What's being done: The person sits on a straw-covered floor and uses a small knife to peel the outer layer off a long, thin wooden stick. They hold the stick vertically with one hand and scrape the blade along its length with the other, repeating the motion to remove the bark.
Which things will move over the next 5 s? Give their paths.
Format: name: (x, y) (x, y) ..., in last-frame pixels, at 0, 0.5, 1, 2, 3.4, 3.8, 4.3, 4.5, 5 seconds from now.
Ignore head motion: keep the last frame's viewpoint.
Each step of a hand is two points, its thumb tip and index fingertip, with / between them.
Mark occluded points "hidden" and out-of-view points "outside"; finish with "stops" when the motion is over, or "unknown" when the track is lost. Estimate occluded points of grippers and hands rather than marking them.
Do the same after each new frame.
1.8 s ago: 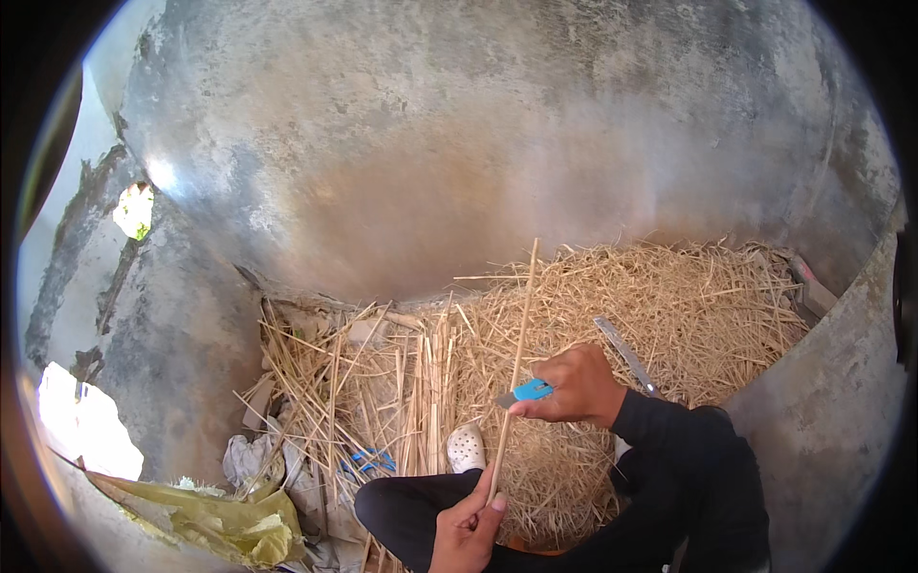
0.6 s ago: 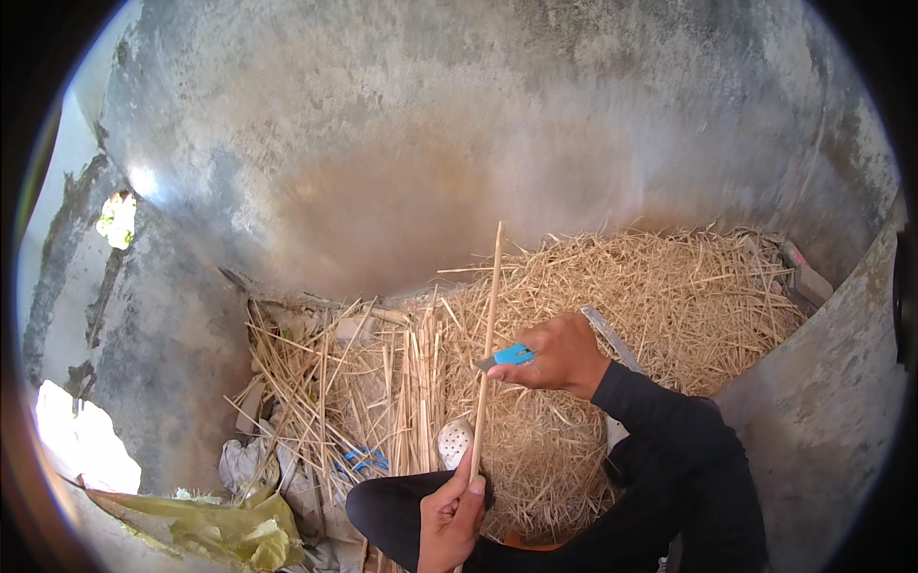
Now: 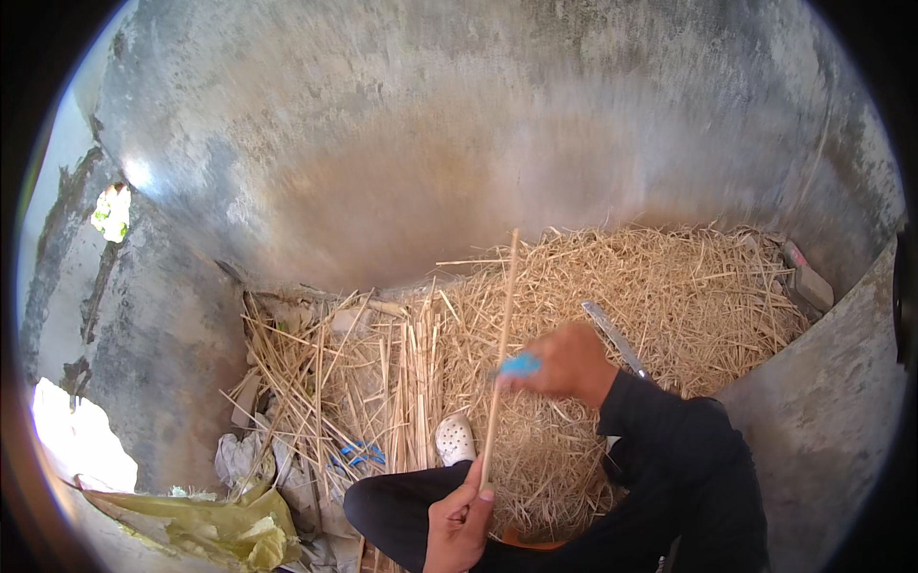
long thin wooden stick: (501, 370) (529, 375) (535, 376) (501, 371) (496, 371) (503, 376) (477, 384) (485, 383) (485, 379)
small blue-handled knife: (518, 367) (563, 276) (571, 273) (528, 352) (519, 381) (531, 342) (555, 340) (516, 407) (511, 389)
left hand: (496, 496)/(500, 472) (509, 503)/(507, 476) (517, 517)/(518, 488) (476, 480)/(489, 456) (478, 494)/(492, 469) (482, 503)/(497, 477) (460, 493)/(476, 465) (463, 494)/(485, 465) (466, 483)/(490, 456)
right hand: (506, 383)/(544, 361) (536, 298)/(573, 303) (557, 275)/(600, 277) (505, 386)/(550, 364) (502, 414)/(546, 378) (516, 349)/(555, 338) (534, 359)/(563, 350) (501, 441)/(535, 403) (495, 416)/(538, 383)

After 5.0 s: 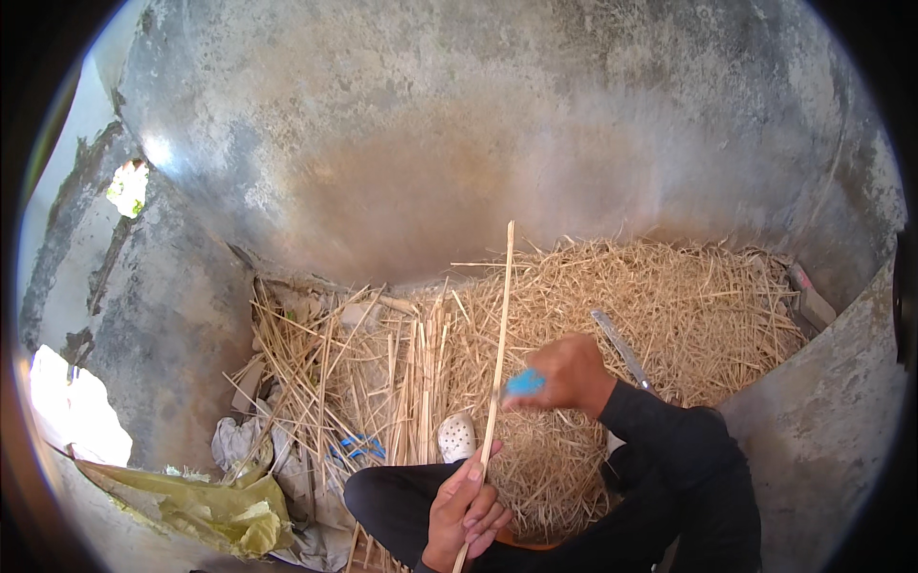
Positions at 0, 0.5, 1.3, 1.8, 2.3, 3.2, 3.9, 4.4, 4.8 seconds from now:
long thin wooden stick: (499, 372) (525, 373) (551, 407) (518, 360) (508, 359) (517, 375) (514, 367) (520, 370) (524, 379)
small blue-handled knife: (522, 384) (570, 294) (664, 249) (550, 340) (536, 346) (540, 356) (535, 371) (555, 321) (561, 310)
left hand: (475, 473)/(499, 449) (487, 497)/(505, 472) (504, 531)/(514, 504) (490, 477)/(497, 451) (487, 475)/(495, 447) (493, 496)/(502, 470) (492, 490)/(498, 457) (499, 494)/(503, 467) (504, 504)/(511, 478)
right hand: (505, 409)/(548, 380) (544, 322)/(579, 318) (631, 227)/(643, 249) (525, 371)/(567, 356) (517, 375)/(556, 357) (530, 352)/(557, 337) (521, 387)/(563, 363) (537, 344)/(577, 338) (548, 321)/(577, 326)

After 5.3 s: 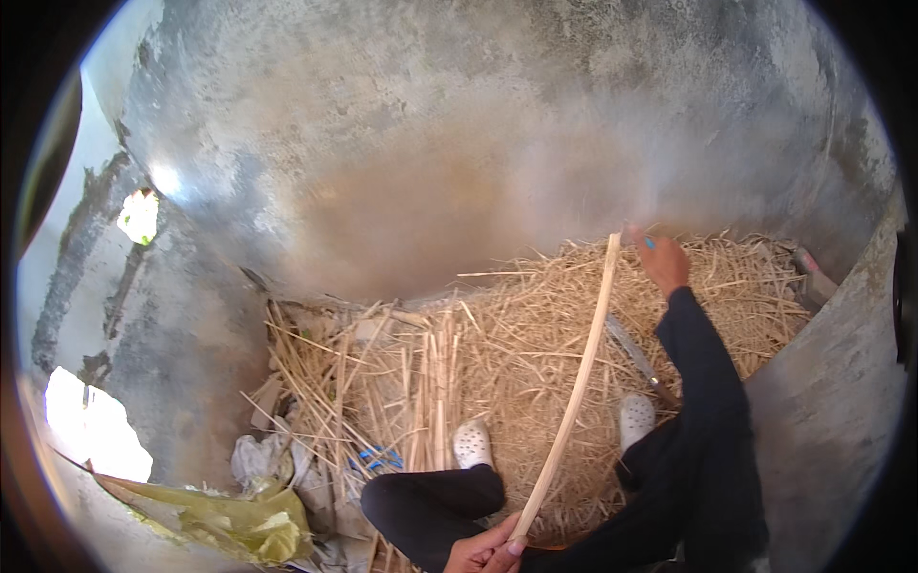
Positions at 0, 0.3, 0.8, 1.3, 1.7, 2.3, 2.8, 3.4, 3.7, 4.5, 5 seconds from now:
long thin wooden stick: (579, 390) (503, 376) (513, 372) (517, 372) (512, 366) (537, 374) (581, 387) (524, 368) (531, 375) (514, 372) (520, 370)
small blue-handled knife: (648, 244) (545, 351) (545, 330) (543, 343) (531, 371) (579, 277) (622, 253) (551, 344) (566, 304) (537, 359) (545, 357)
left hand: (515, 529)/(520, 498) (488, 486)/(495, 463) (495, 485)/(501, 460) (502, 484)/(511, 462) (495, 483)/(501, 456) (514, 499)/(516, 470) (535, 526)/(533, 489) (510, 496)/(508, 465) (511, 499)/(512, 469) (500, 499)/(506, 469) (506, 495)/(510, 469)
right hand: (619, 231)/(642, 260) (533, 354)/(563, 346) (520, 362)/(559, 347) (531, 355)/(564, 343) (518, 378)/(556, 358) (556, 296)/(589, 303) (598, 249)/(627, 274) (532, 367)/(574, 352) (538, 340)/(572, 335) (526, 361)/(567, 351) (525, 382)/(570, 357)

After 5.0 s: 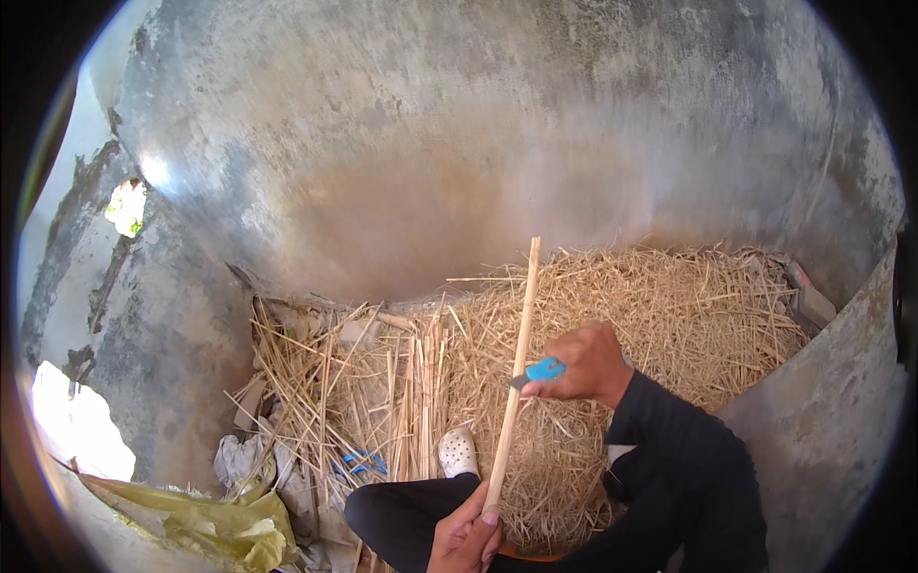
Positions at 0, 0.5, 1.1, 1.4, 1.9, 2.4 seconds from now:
long thin wooden stick: (515, 387) (505, 386) (512, 395) (593, 407) (505, 395) (507, 400)
small blue-handled knife: (541, 372) (541, 347) (548, 330) (546, 335) (544, 345) (543, 345)
left hand: (499, 515)/(503, 487) (490, 510)/(494, 482) (494, 520)/(496, 489) (518, 550)/(521, 517) (483, 515)/(483, 483) (487, 518)/(488, 486)
right hand: (520, 399)/(566, 372) (520, 370)/(569, 355) (528, 345)/(571, 342) (600, 253)/(620, 273) (518, 381)/(558, 367) (522, 366)/(564, 359)

